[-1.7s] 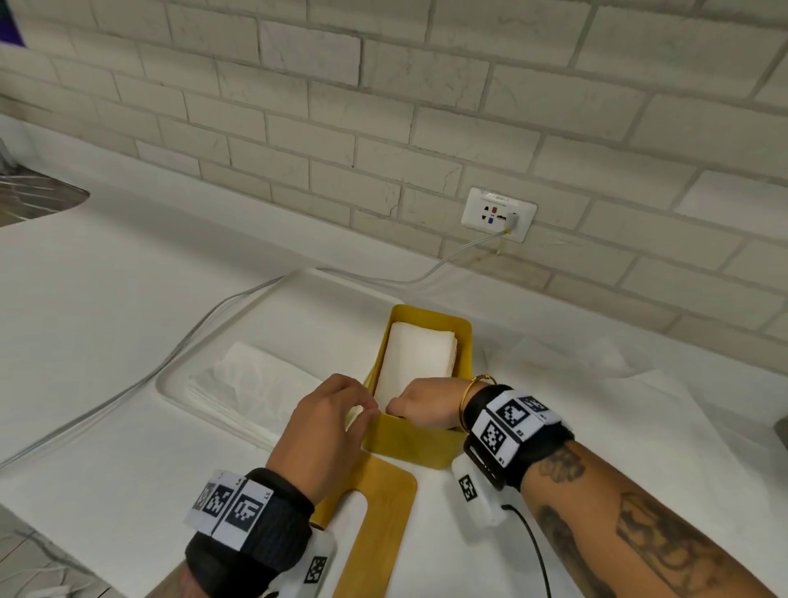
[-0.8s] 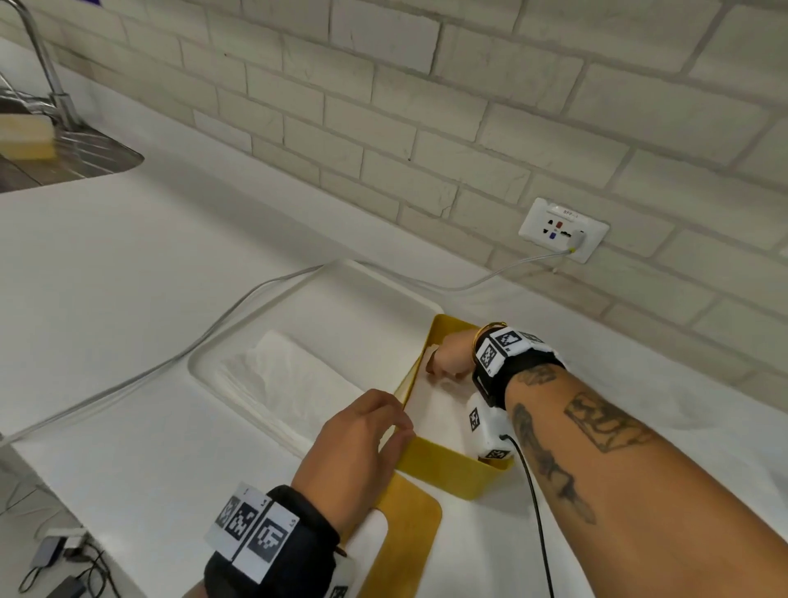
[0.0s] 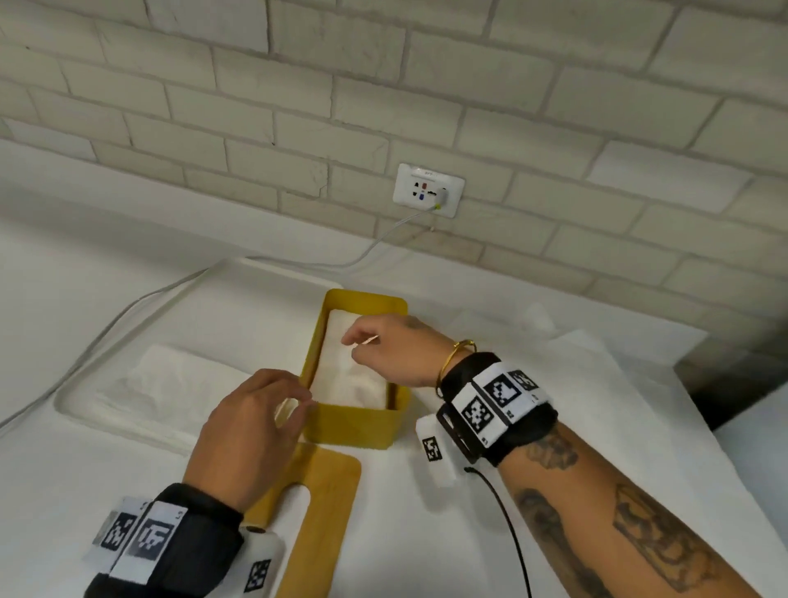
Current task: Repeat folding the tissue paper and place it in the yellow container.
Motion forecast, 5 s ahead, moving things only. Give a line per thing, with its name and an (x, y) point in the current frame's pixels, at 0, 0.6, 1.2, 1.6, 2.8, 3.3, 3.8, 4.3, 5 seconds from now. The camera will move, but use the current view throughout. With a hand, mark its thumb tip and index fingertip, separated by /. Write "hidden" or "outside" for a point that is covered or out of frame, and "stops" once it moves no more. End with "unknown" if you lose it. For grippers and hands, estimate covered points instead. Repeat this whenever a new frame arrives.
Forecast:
white tissue paper stack: hidden (642, 452) (642, 452) (642, 452) (716, 435) (668, 436) (637, 491) (648, 500) (539, 499)
left hand: (310, 408)/(313, 405) (513, 444)/(510, 413) (540, 564)/(509, 507) outside/(513, 546) (626, 494)/(576, 432) (572, 447)/(536, 375) (590, 441)/(568, 421) (644, 456)/(636, 451) (531, 444)/(530, 441)
right hand: (353, 348)/(342, 343) (591, 430)/(586, 406) (604, 542)/(581, 480) (624, 595)/(592, 523) (726, 391)/(711, 384) (719, 378)/(705, 371) (657, 496)/(673, 431) (643, 475)/(633, 454) (605, 585)/(597, 578)

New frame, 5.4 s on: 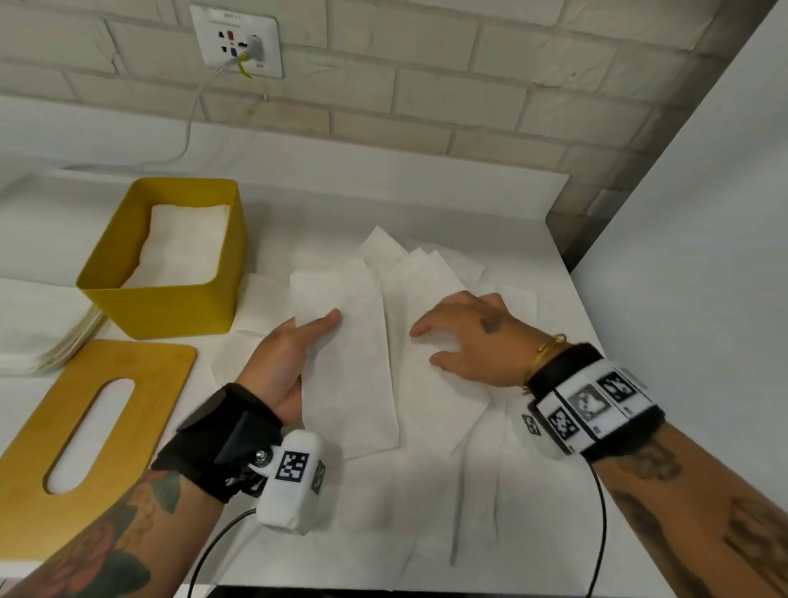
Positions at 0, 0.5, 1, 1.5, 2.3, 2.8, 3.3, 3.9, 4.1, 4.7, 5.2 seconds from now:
white tissue paper stack: (348, 360) (331, 348) (369, 343) (371, 348) (340, 338) (335, 335) (350, 364) (365, 344) (356, 336) (334, 335) (324, 335)
white tissue sheet: (441, 364) (419, 334) (377, 324) hidden hidden hidden hidden hidden hidden hidden hidden
white tissue sheet: hidden hidden hidden hidden (445, 316) (471, 254) (362, 286) hidden hidden hidden hidden
white tissue sheet: hidden hidden hidden hidden hidden hidden hidden (413, 274) (413, 274) (413, 274) (410, 258)
left hand: (340, 316)/(357, 314) (309, 290)/(331, 288) (336, 277)/(374, 287) (341, 282)/(375, 291) (307, 280)/(332, 285) (300, 278)/(325, 283) (331, 281)/(362, 284) (335, 281)/(366, 292) (341, 289)/(359, 294) (311, 283)/(326, 283) (298, 286)/(313, 284)
right hand: (429, 351)/(409, 329) (438, 304)/(447, 300) (402, 289)/(407, 284) (397, 302)/(401, 298) (466, 287)/(468, 287) (499, 221)/(497, 227) (402, 257)/(397, 240) (396, 298)/(390, 300) (372, 325)/(378, 322) (404, 265)/(397, 250) (400, 248)/(404, 254)

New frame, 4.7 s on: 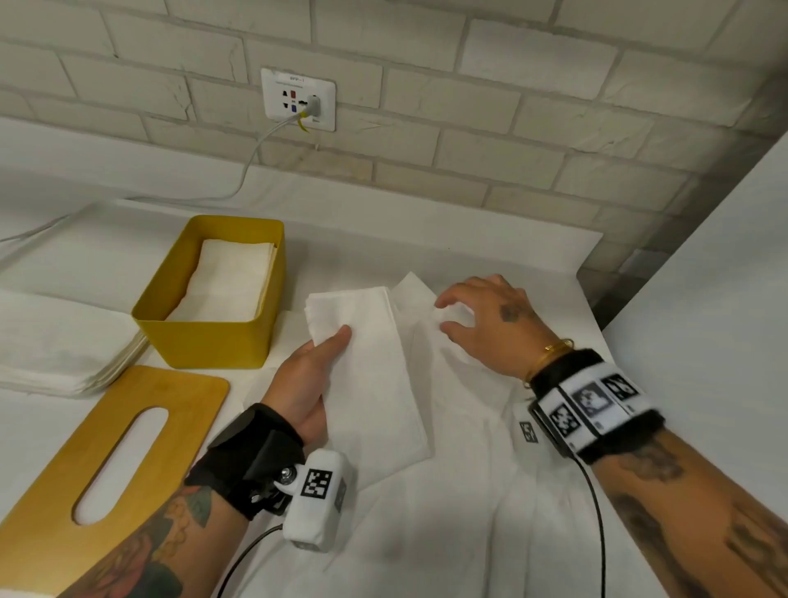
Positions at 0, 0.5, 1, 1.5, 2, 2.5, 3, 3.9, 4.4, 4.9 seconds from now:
white tissue paper stack: (367, 382) (358, 383) (380, 372) (389, 381) (384, 375) (340, 367) (352, 373) (400, 389) (386, 370) (391, 374)
white tissue sheet: (458, 345) (457, 320) (467, 263) (385, 368) hidden hidden hidden hidden hidden hidden
white tissue sheet: hidden hidden hidden hidden (536, 372) (536, 372) (545, 369) (471, 226) (384, 368) hidden
left hand: (349, 329)/(362, 328) (336, 330)/(349, 328) (357, 321)/(373, 322) (332, 307)/(385, 322) (365, 332)/(383, 339) (319, 320)/(333, 318) (330, 327)/(343, 325) (378, 334)/(398, 343) (342, 314)/(382, 325) (373, 325)/(390, 328)
right hand: (441, 318)/(434, 302) (437, 299)/(440, 305) (515, 217)/(515, 204) (414, 342)/(423, 331) (395, 376)/(419, 354) (525, 358)/(537, 353) (514, 364)/(539, 356) (500, 225)/(519, 169) (431, 405)/(431, 369) (430, 399)/(435, 372)

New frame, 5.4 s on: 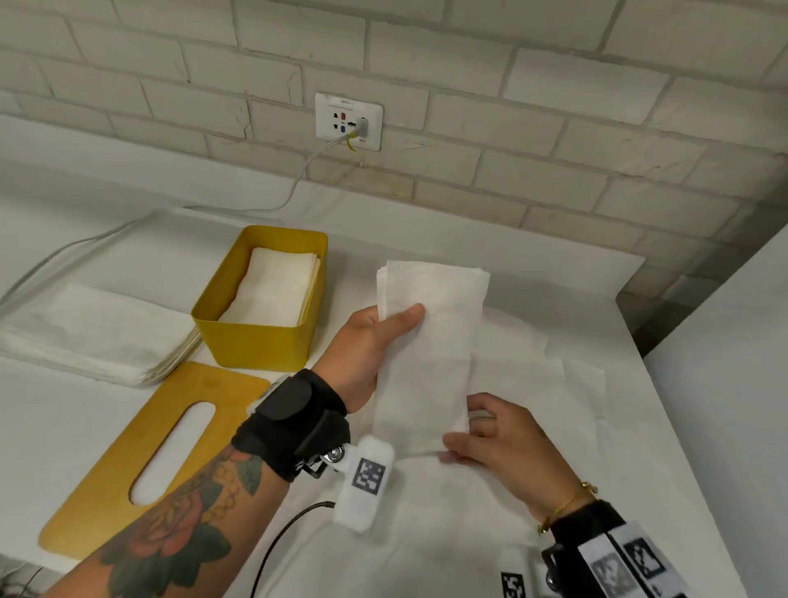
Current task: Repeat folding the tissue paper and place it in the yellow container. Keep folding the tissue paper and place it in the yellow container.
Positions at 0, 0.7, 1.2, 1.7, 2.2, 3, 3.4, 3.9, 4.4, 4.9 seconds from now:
white tissue paper stack: (427, 355) (260, 324) (231, 356) (245, 387) (269, 318) (288, 256) (269, 282) (260, 285) (274, 286) (274, 286)
left hand: (420, 309)/(436, 316) (229, 364)/(218, 320) (206, 402)/(186, 350) (230, 417)/(213, 364) (241, 365)/(246, 326) (214, 317)/(221, 320) (215, 315)/(211, 314) (213, 314)/(204, 311) (210, 318)/(203, 311) (258, 351)/(256, 338)
right hand: (444, 435)/(448, 407) (263, 366)/(261, 342) (249, 390)/(249, 347) (265, 392)/(262, 358) (280, 331)/(276, 302) (309, 261)/(299, 242) (285, 276)/(292, 271) (256, 284)/(294, 267) (206, 299)/(255, 329) (374, 316)/(376, 319)

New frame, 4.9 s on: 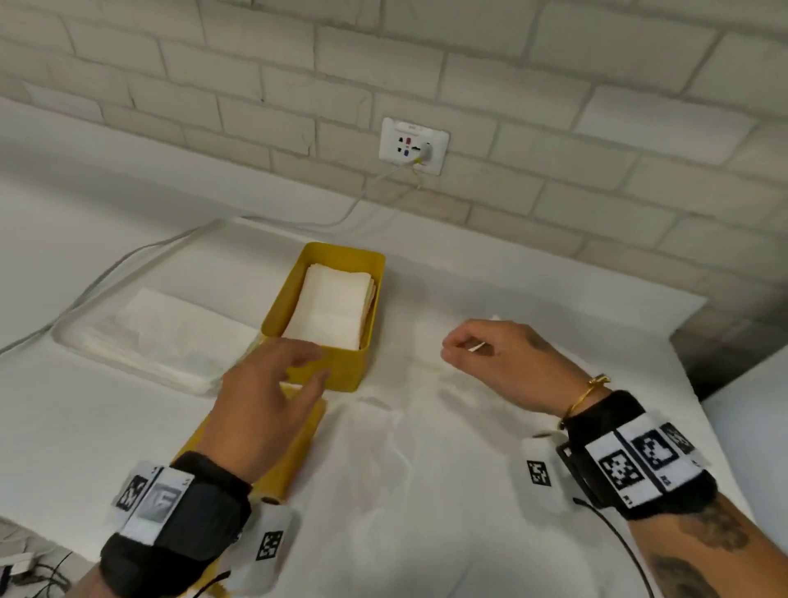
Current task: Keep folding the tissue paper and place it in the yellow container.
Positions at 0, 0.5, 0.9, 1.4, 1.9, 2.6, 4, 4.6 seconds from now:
white tissue paper stack: hidden (482, 464) (496, 472) (520, 452) (417, 440) (400, 452) (417, 442) (413, 441)
white tissue sheet: hidden hidden hidden hidden hidden (519, 515) (546, 463) (557, 471)
left hand: (325, 374)/(325, 362) (453, 481)/(442, 434) (474, 445)/(503, 394) (489, 417)/(485, 413) (411, 390)/(431, 402) (394, 399)/(417, 407) (418, 393)/(432, 399) (413, 395)/(421, 402)
right hand: (443, 348)/(441, 350) (524, 489)/(529, 456) (507, 469)/(510, 420) (535, 438)/(524, 423) (480, 544)/(480, 532) (499, 471)/(511, 447) (590, 450)/(594, 451) (620, 487)/(619, 457)

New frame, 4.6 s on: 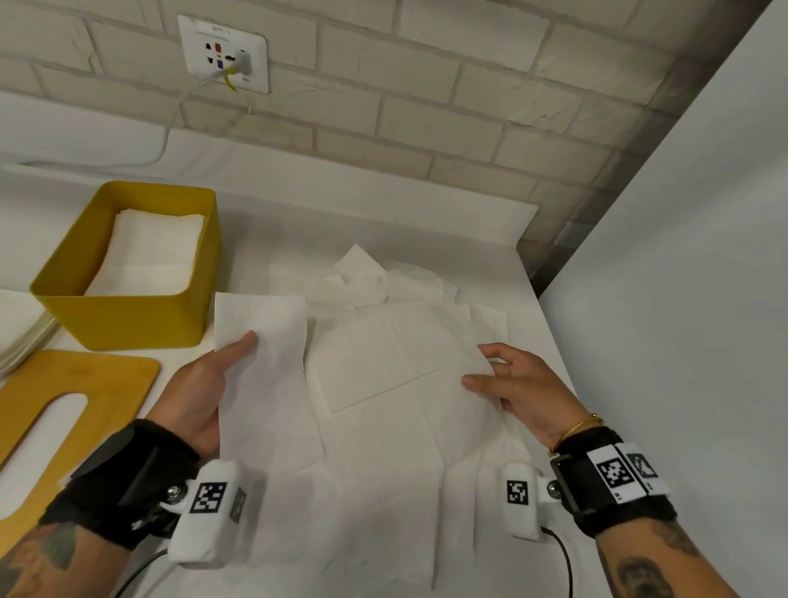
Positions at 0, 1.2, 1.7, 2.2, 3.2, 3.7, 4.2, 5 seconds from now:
white tissue paper stack: (265, 380) (343, 417) (342, 378) (340, 344) (369, 345) (348, 323) (312, 342) (305, 363)
white tissue sheet: (412, 376) (390, 352) (380, 370) (411, 320) hidden hidden hidden hidden
white tissue sheet: hidden hidden hidden hidden hidden hidden (408, 332) (406, 303)
left hand: (254, 333)/(273, 340) (349, 310)/(383, 317) (347, 329)/(374, 342) (336, 316)/(353, 289) (334, 287)/(368, 288) (307, 263)/(342, 262) (291, 292)/(312, 283) (272, 307)/(295, 306)
right hand: (461, 375)/(465, 351) (374, 285)/(393, 280) (418, 325)/(419, 302) (442, 305)/(429, 268) (372, 297)/(378, 283) (379, 338)/(389, 307) (341, 422)/(341, 413) (410, 257)/(417, 245)

